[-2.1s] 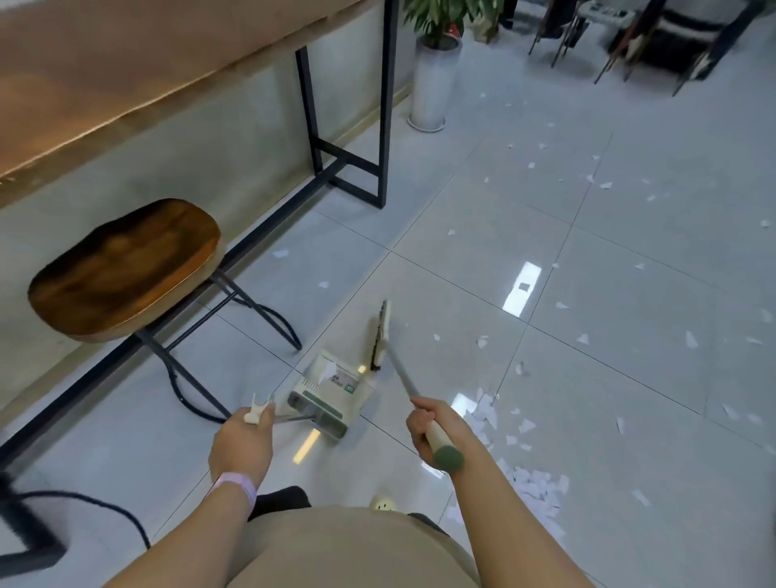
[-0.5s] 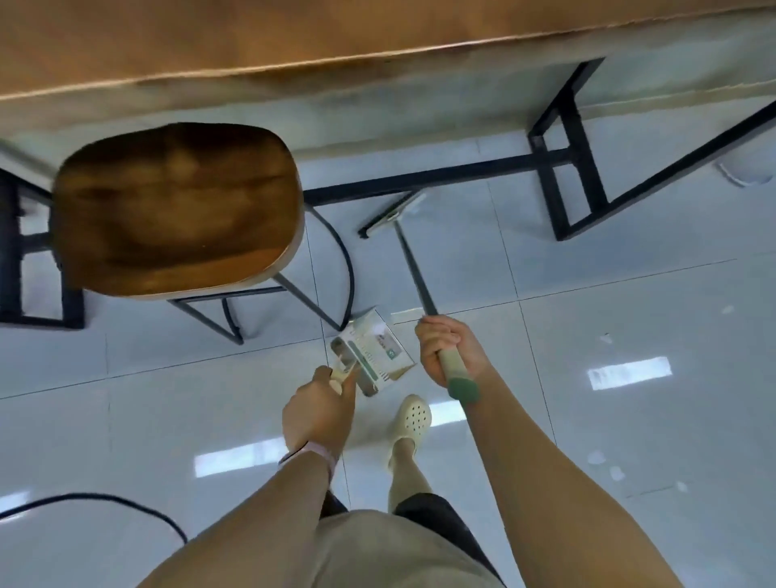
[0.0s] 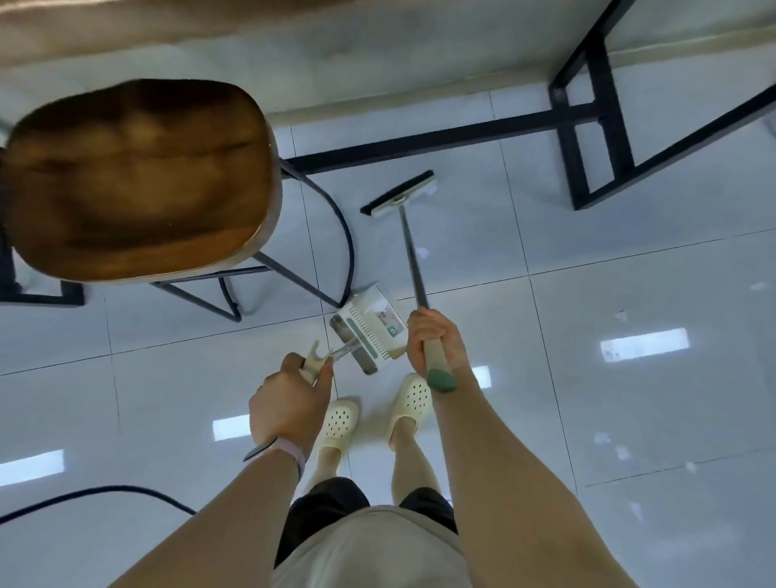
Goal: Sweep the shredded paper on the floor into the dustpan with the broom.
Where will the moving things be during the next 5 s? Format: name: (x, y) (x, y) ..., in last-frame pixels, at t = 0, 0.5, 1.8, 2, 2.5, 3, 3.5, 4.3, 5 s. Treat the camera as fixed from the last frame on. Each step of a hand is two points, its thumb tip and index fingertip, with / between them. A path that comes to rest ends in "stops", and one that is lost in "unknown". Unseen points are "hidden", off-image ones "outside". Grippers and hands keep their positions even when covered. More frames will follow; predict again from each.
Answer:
broom with green-tipped handle: hidden (482, 432) outside outside outside outside outside outside outside
long-handled dustpan: (369, 330) (369, 372) (391, 491) (448, 532) outside outside outside outside outside
left hand: (326, 356)/(307, 372) (340, 369)/(317, 382) (358, 477)/(338, 466) (422, 508)/(397, 493) outside outside outside (732, 561)/(723, 558) outside

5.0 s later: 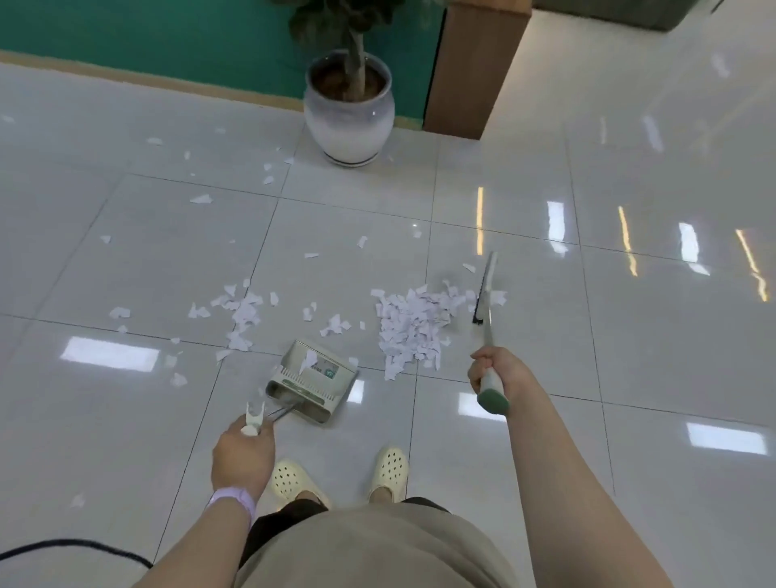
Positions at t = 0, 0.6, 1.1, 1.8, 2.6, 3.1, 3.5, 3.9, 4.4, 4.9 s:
broom with green-tipped handle: (487, 330) (487, 409) (307, 373) (404, 393) (536, 313) (426, 297) (350, 236) (407, 217) (523, 218) (485, 197)
long-handled dustpan: (312, 381) (328, 404) (278, 415) (285, 422) (381, 313) (368, 301) (337, 294) (329, 283) (371, 263) (412, 213)
pile of shredded white paper: (415, 325) (415, 325) (352, 297) (312, 281) (312, 281) (331, 231) (259, 208) (251, 264) stops
left hand: (265, 419)/(269, 434) (285, 424)/(289, 442) (257, 429)/(263, 437) (271, 421)/(264, 427) (349, 310)/(353, 327) (333, 306)/(335, 318) (326, 304)/(328, 316) (333, 301)/(333, 309) (343, 252)/(351, 264) (363, 230)/(372, 244)
right hand: (472, 361)/(486, 360) (469, 453)/(473, 445) (301, 414)/(315, 404) (411, 456)/(424, 451) (525, 345)/(534, 338) (416, 339)/(411, 333) (377, 259)/(384, 253) (438, 217)/(447, 246) (527, 247)/(541, 240) (492, 231)/(488, 231)

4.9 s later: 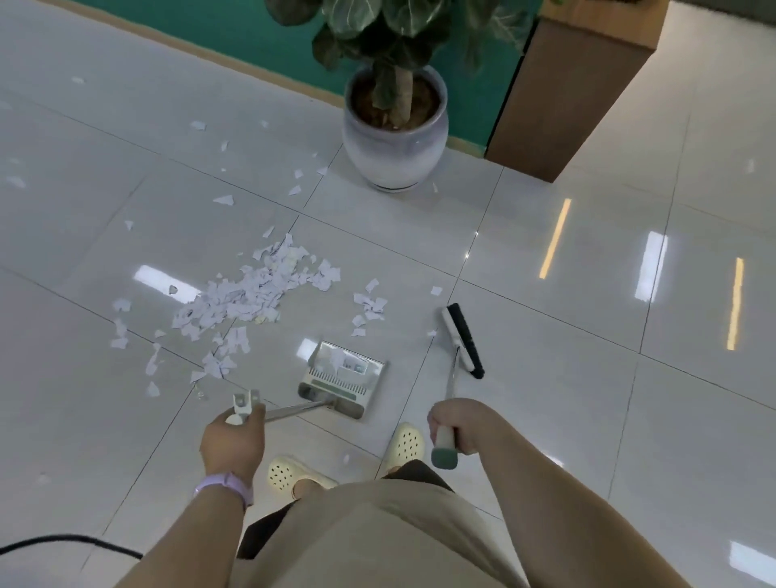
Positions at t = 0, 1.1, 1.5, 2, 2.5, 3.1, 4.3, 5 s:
broom with green-tipped handle: (452, 378) (546, 321) (474, 320) (309, 256) (381, 187) (510, 128) (459, 199) (517, 141)
long-handled dustpan: (342, 379) (353, 337) (356, 321) (283, 297) (271, 236) (392, 186) (291, 330) (362, 211)
left hand: (258, 404)/(260, 429) (314, 365)/(315, 370) (318, 330)/(315, 331) (242, 322)/(238, 325) (255, 255)/(240, 273) (334, 199)/(318, 218) (269, 398)/(283, 417) (327, 252)/(327, 268)
right hand: (439, 439)/(436, 433) (543, 383)/(541, 375) (475, 366)/(475, 360) (311, 290)/(307, 287) (413, 217)/(423, 207) (532, 167)/(535, 157) (506, 227)/(512, 208) (548, 175)/(546, 165)

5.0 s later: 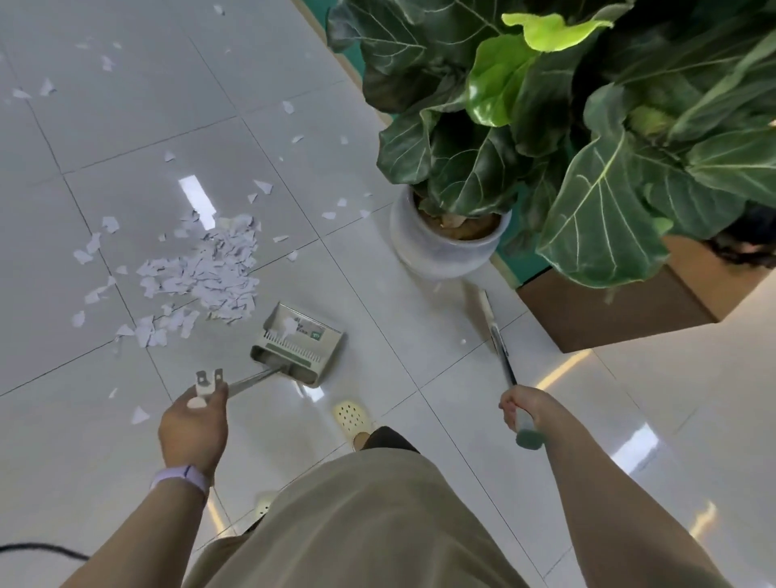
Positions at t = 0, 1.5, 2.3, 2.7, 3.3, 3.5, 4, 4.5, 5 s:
broom with green-tipped handle: (504, 360) (434, 324) (433, 340) (479, 351) (397, 321) (414, 306) (380, 316) (267, 377) outside
long-handled dustpan: (298, 344) (307, 325) (282, 366) (290, 349) (299, 331) (286, 322) (251, 350) (175, 514) outside
left hand: (221, 379)/(217, 388) (234, 366)/(214, 376) (227, 397)/(208, 407) (251, 369)/(241, 371) (233, 365)/(220, 375) (228, 362)/(218, 369) (200, 410)/(188, 424) outside outside
right hand: (513, 415)/(514, 409) (437, 376)/(432, 375) (457, 387)/(453, 388) (506, 405)/(503, 406) (416, 362)/(412, 363) (452, 353)/(447, 357) (408, 359)/(403, 359) (318, 392)/(334, 387) outside

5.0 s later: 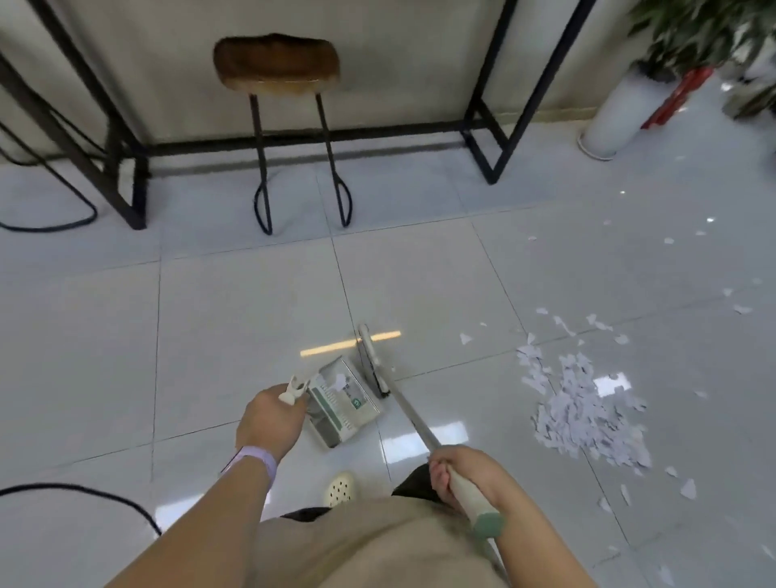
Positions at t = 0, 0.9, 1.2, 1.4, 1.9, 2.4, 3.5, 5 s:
broom with green-tipped handle: (415, 421) (634, 342) (665, 330) (646, 318) (612, 308) (638, 319) outside (614, 300)
long-handled dustpan: (341, 401) (462, 334) (528, 318) (553, 308) (545, 295) (583, 268) (692, 273) (663, 255)
left hand: (305, 394)/(306, 409) (425, 346)/(425, 354) (478, 315)/(479, 326) (512, 304)/(511, 314) (513, 272)/(508, 280) (575, 259)/(561, 259) (670, 243)/(651, 246) (673, 239)/(661, 235)
right hand: (430, 466)/(435, 465) (611, 371)/(608, 373) (657, 361)/(660, 361) (645, 345)/(651, 347) (626, 325)/(625, 332) (656, 342)/(650, 345) (765, 311)/(761, 317) (605, 293)/(607, 292)

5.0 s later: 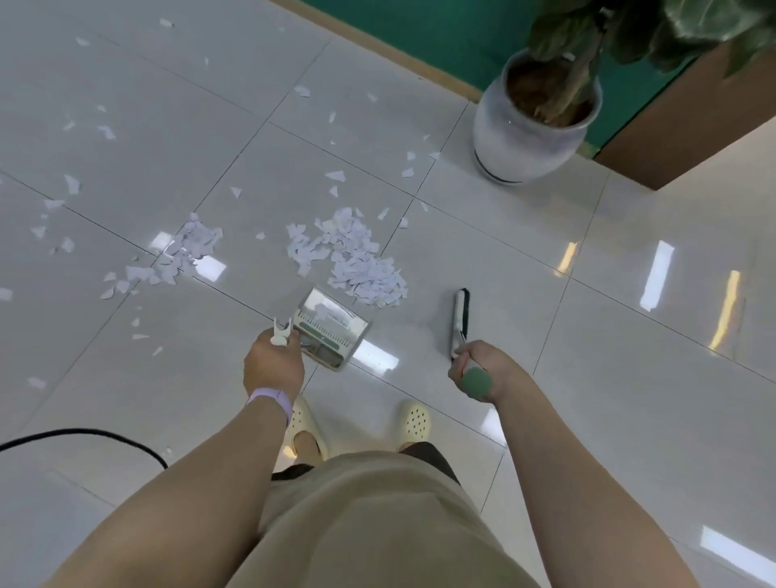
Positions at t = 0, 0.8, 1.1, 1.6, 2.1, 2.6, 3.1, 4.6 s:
broom with green-tipped handle: (462, 346) (186, 255) (286, 240) (409, 245) (300, 184) (367, 148) (474, 143) (408, 48)
long-handled dustpan: (327, 329) (149, 312) (171, 275) (274, 213) (222, 238) (272, 216) (351, 152) (262, 95)
pile of shredded white paper: (349, 257) (144, 244) (158, 246) stops
left hand: (290, 331)/(292, 347) (118, 322)/(122, 323) (152, 276)/(155, 276) (242, 231)/(246, 246) (204, 266)/(208, 275) (242, 222)/(245, 235) (313, 163)/(310, 169) (267, 91)/(260, 105)
right hand: (457, 359)/(461, 359) (231, 295)/(241, 285) (305, 289)/(314, 288) (407, 287)/(406, 276) (325, 217)/(339, 206) (385, 193)/(388, 179) (469, 171)/(483, 162) (408, 82)/(417, 67)

